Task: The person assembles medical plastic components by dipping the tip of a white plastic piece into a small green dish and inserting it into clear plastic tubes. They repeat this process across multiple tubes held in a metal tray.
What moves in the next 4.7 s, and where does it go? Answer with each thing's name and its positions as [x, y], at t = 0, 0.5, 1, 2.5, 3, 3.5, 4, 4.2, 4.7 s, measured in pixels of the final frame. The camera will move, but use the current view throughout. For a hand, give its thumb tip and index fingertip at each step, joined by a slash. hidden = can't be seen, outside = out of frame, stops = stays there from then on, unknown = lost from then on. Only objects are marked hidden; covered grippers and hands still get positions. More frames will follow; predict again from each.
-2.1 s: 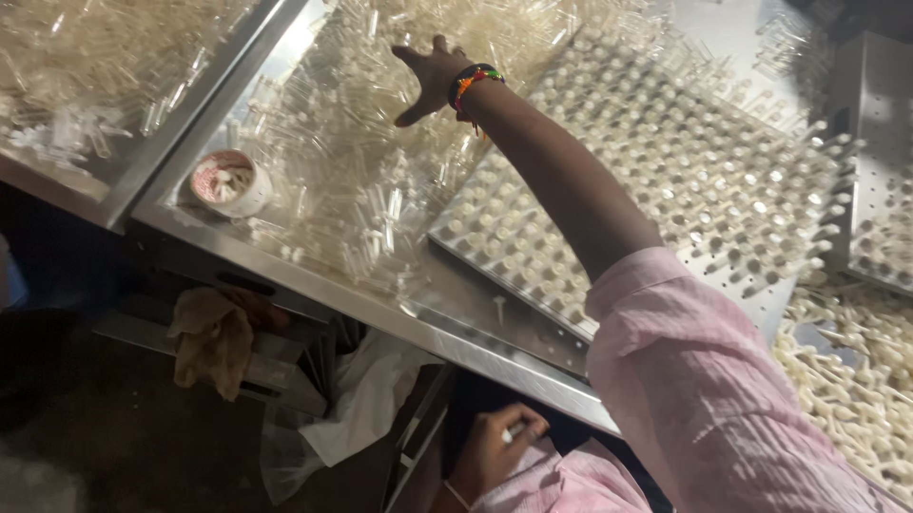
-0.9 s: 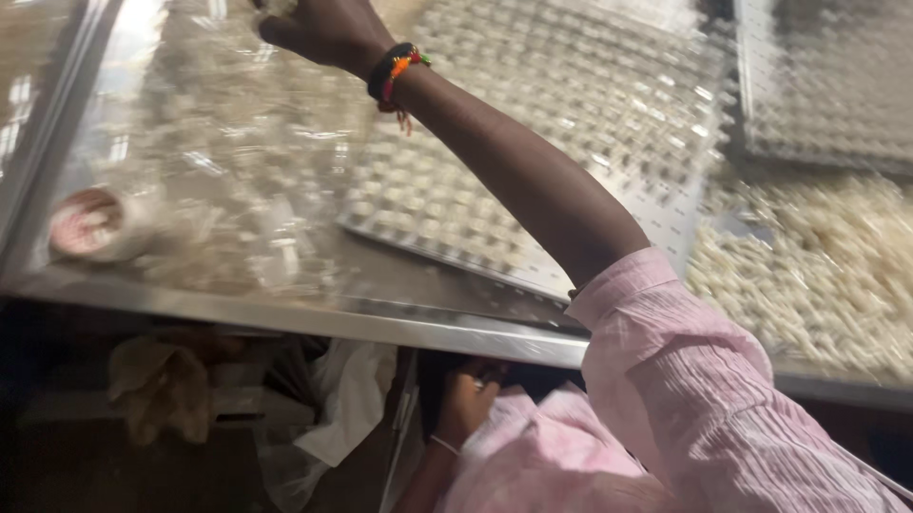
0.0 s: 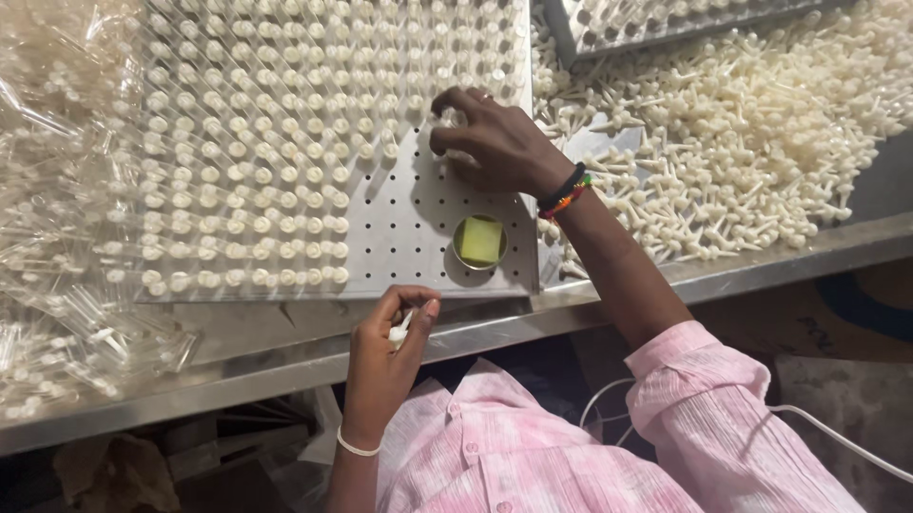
bunch of clear plastic tubes: [454, 125] [475, 153] stops
small bunch of white plastic pieces: [401, 331] [431, 306] [396, 302] hidden [512, 352] [407, 357] [385, 337] [389, 328] [393, 355]
white cable: [820, 425] [820, 425] [820, 425] hidden [685, 448] [637, 382] stops
clear plastic tube: hidden hidden hidden hidden hidden hidden [473, 252] [446, 270] [443, 292]
white plastic piece: hidden hidden hidden hidden [549, 353] [430, 314] [430, 304] stops
left hand: [433, 307]/[433, 304] [448, 308]/[457, 282] [408, 308]/[404, 287] [594, 396]/[603, 387] [541, 358]/[556, 349] [420, 330]/[433, 304] [417, 316]/[425, 299] [417, 309]/[431, 295] [420, 315]/[421, 296]
right hand: [452, 164]/[444, 149] [464, 114]/[464, 63] [402, 200]/[390, 180] [447, 262]/[442, 209] outside/[592, 491] [590, 233]/[583, 213] [485, 272]/[478, 251] [472, 286]/[457, 260] [451, 292]/[443, 275]

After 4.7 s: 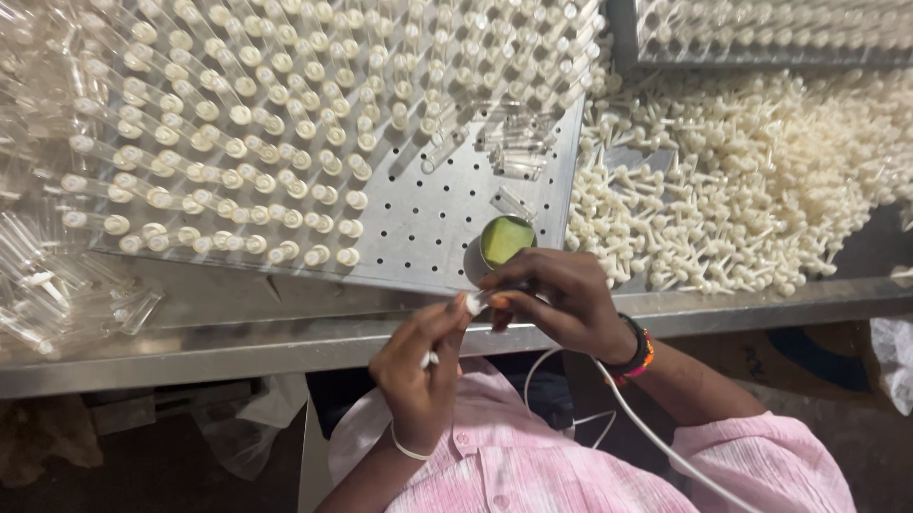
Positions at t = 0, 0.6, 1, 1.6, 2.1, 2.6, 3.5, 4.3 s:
small bunch of white plastic pieces: [429, 359] [430, 318] [425, 309] hidden hidden hidden hidden hidden
clear plastic tube: hidden hidden [448, 157] [503, 266] [476, 317] hidden hidden hidden
white plastic piece: hidden hidden [426, 305] [456, 298] [462, 322] hidden hidden hidden
clear plastic tube: hidden hidden hidden hidden hidden hidden [501, 255] [443, 256]
white plastic piece: hidden hidden hidden hidden hidden [413, 308] [442, 291] [428, 264]
left hand: [461, 319]/[464, 298] [406, 307]/[426, 279] [416, 303]/[438, 290] [440, 312]/[452, 294] [450, 339]/[456, 327] [425, 315]/[414, 290] [433, 308]/[443, 283] [425, 314]/[408, 277]
right hand: [498, 298]/[490, 278] [387, 144]/[391, 135] [452, 175]/[455, 156] [516, 284]/[514, 258] [491, 325]/[483, 306] [416, 160]/[417, 155] [513, 271]/[506, 249] [458, 267]/[440, 246]

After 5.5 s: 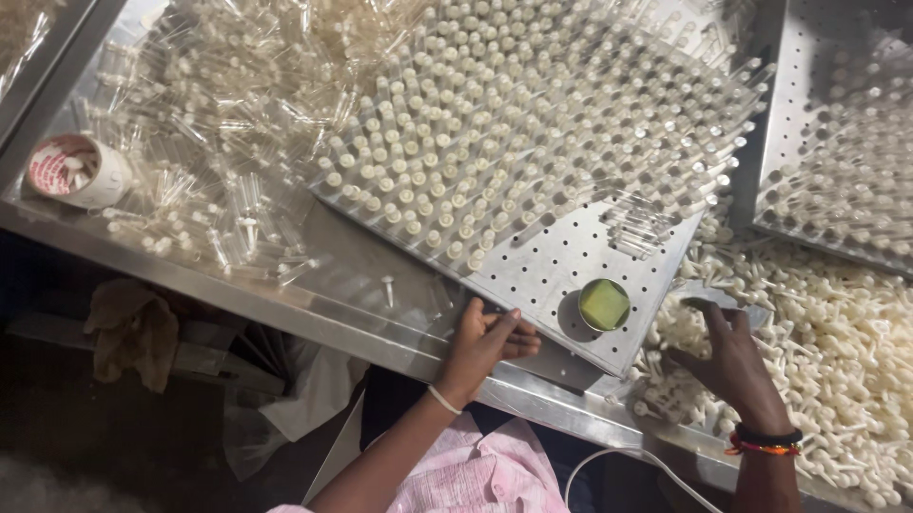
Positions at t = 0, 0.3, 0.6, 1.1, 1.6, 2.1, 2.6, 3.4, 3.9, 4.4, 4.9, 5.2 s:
handful of white plastic pieces: hidden [773, 345] [685, 346] [522, 350] [517, 370] [515, 379] [516, 380] [514, 392] [508, 382] [515, 391] [511, 377] [503, 373]
clear plastic tube: hidden hidden hidden hidden [642, 275] [630, 329] [587, 349] hidden hidden hidden hidden hidden
white plastic piece: hidden hidden hidden hidden hidden [545, 339] [563, 360] hidden hidden hidden hidden hidden
clear plastic tube: hidden hidden hidden hidden hidden hidden hidden hidden [634, 255] [615, 328] [580, 355] [566, 343]
white plastic piece: hidden hidden hidden hidden hidden hidden hidden hidden hidden [547, 349] [562, 362] [548, 343]
left hand: [515, 310]/[506, 309] [531, 356]/[528, 339] [562, 342]/[580, 338] [512, 326]/[530, 320] [521, 334]/[538, 336] [534, 343]/[544, 338] [547, 362]/[559, 357] [515, 349]/[541, 353] [509, 341]/[539, 358] [532, 352]/[550, 344] [543, 366]/[554, 362] [535, 357]/[541, 347]
right hand: [668, 355]/[692, 301] [737, 339]/[753, 320] [693, 340]/[704, 308] [635, 311]/[628, 289] [639, 283]/[647, 268] [632, 343]/[634, 312] [613, 360]/[609, 343] [566, 252]/[561, 242] [633, 264]/[641, 249] [618, 344]/[615, 314] [592, 365]/[593, 345] [576, 343]/[574, 328]

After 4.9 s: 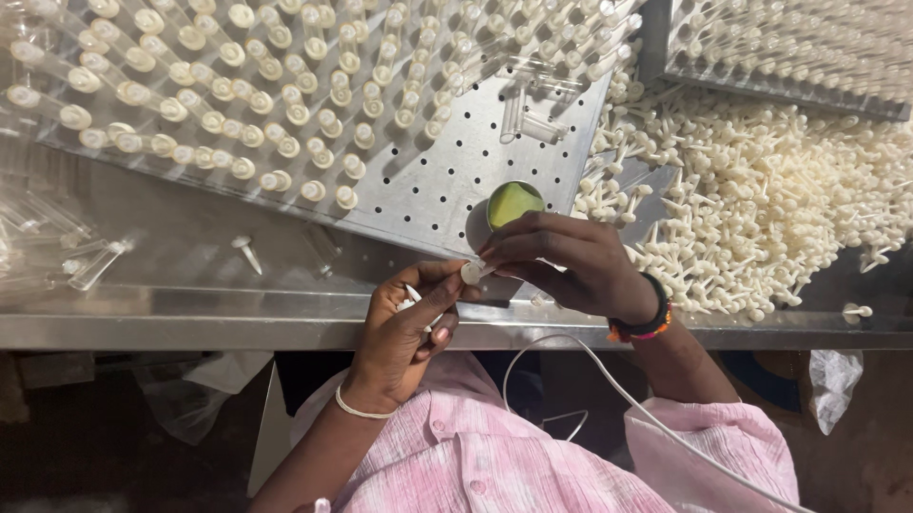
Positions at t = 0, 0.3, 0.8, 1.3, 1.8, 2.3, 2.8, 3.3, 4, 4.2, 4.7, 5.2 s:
handful of white plastic pieces: [417, 306] [406, 302] [428, 309] [422, 321] [424, 340] [424, 334] [416, 322] [423, 347] [418, 334] [417, 330] stops
clear plastic tube: [488, 266] [469, 253] hidden hidden hidden hidden hidden hidden hidden hidden hidden hidden
white plastic piece: [471, 272] [450, 255] hidden hidden hidden hidden hidden hidden hidden hidden hidden hidden
clear plastic tube: [541, 128] [541, 128] [541, 157] [542, 186] [520, 238] [464, 245] [449, 211] [429, 166] stops
white plastic piece: hidden hidden hidden [452, 268] [468, 268] [443, 249] [433, 210] [422, 167] stops
clear plastic tube: [512, 114] [512, 114] [512, 114] [512, 114] [512, 114] [512, 114] [518, 109] [522, 106] [509, 247] [478, 272] [402, 186] [387, 183]
white plastic piece: hidden hidden hidden hidden hidden hidden [429, 277] [442, 266] [464, 273] [462, 277] [423, 232] [384, 187]
left hand: [450, 285]/[462, 273] [439, 275]/[445, 256] [416, 278]/[445, 267] [438, 277]/[457, 257] [449, 283]/[461, 270] [435, 272]/[442, 242] [420, 269]/[442, 272] [436, 280]/[443, 262] [446, 288]/[458, 271] [444, 290]/[457, 275] [391, 280]/[414, 259] [422, 286]/[432, 264]
right hand: [504, 273]/[501, 252] [482, 250]/[476, 233] [427, 168]/[422, 125] [549, 194]/[558, 173] [531, 256]/[529, 235] [483, 251]/[469, 228] [441, 160]/[432, 147] [512, 123]/[543, 93] [527, 262]/[529, 241] [504, 284]/[491, 267] [429, 207]/[410, 186] [495, 86]/[498, 58]

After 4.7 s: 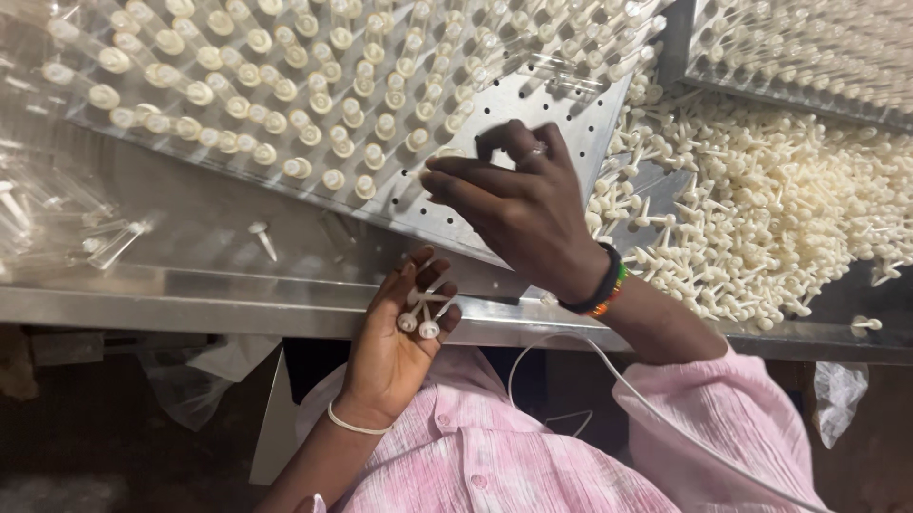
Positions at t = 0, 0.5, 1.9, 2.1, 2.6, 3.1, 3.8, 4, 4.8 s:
white plastic piece: [442, 224] [404, 177] stops
clear plastic tube: hidden [525, 77] [543, 232] [494, 268] [468, 207] [437, 183] stops
white plastic piece: hidden [438, 265] [474, 267] [478, 273] [464, 214] [430, 186] stops
clear plastic tube: hidden hidden hidden hidden hidden [572, 159] [536, 219] [536, 226] [435, 212]
white plastic piece: hidden hidden hidden hidden hidden [422, 268] [469, 265] [473, 272] [426, 214]
left hand: [403, 272]/[426, 254] [434, 280]/[444, 259] [457, 278]/[467, 264] [459, 285]/[470, 271] [424, 281]/[433, 254] [428, 278]/[452, 260] [456, 279]/[474, 252] [456, 284]/[469, 267] [426, 279]/[440, 264]
right hand: [446, 201]/[429, 179] [516, 86]/[520, 58] [549, 247]/[545, 224] [526, 287]/[507, 264] [488, 233]/[473, 210] [540, 171]/[544, 151] [546, 243]/[534, 209] [541, 244]/[535, 217] [459, 235]/[445, 218]

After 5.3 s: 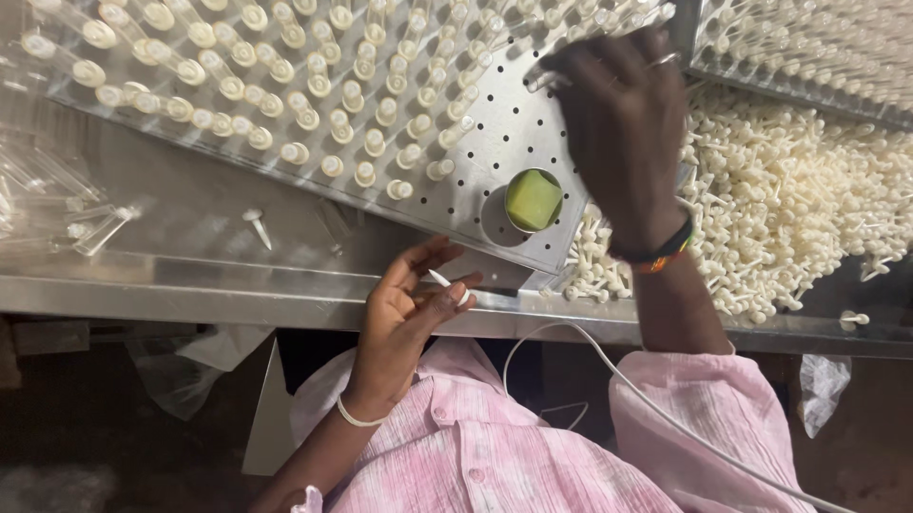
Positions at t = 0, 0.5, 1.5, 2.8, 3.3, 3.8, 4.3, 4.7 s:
clear plastic tube: [542, 78] [560, 191] [464, 218] hidden hidden hidden hidden hidden
white plastic piece: [451, 288] [459, 261] [448, 220] hidden hidden hidden hidden hidden
handful of clear plastic tubes: hidden hidden hidden outside outside [502, 110] [514, 120] [514, 120]
few white plastic pieces: hidden hidden hidden [648, 201] [681, 182] [684, 136] [670, 151] [658, 164]
left hand: [451, 291]/[447, 248] [446, 268]/[462, 249] [423, 273]/[418, 232] outside outside [506, 98]/[539, 84] [549, 146]/[596, 82] [548, 233]/[549, 203]
right hand: [548, 94]/[539, 83] [566, 208]/[567, 185] [484, 238]/[465, 208] [629, 141]/[630, 147] [666, 132]/[669, 132] [674, 116]/[677, 115] [584, 163]/[621, 103] [646, 170]/[654, 146]

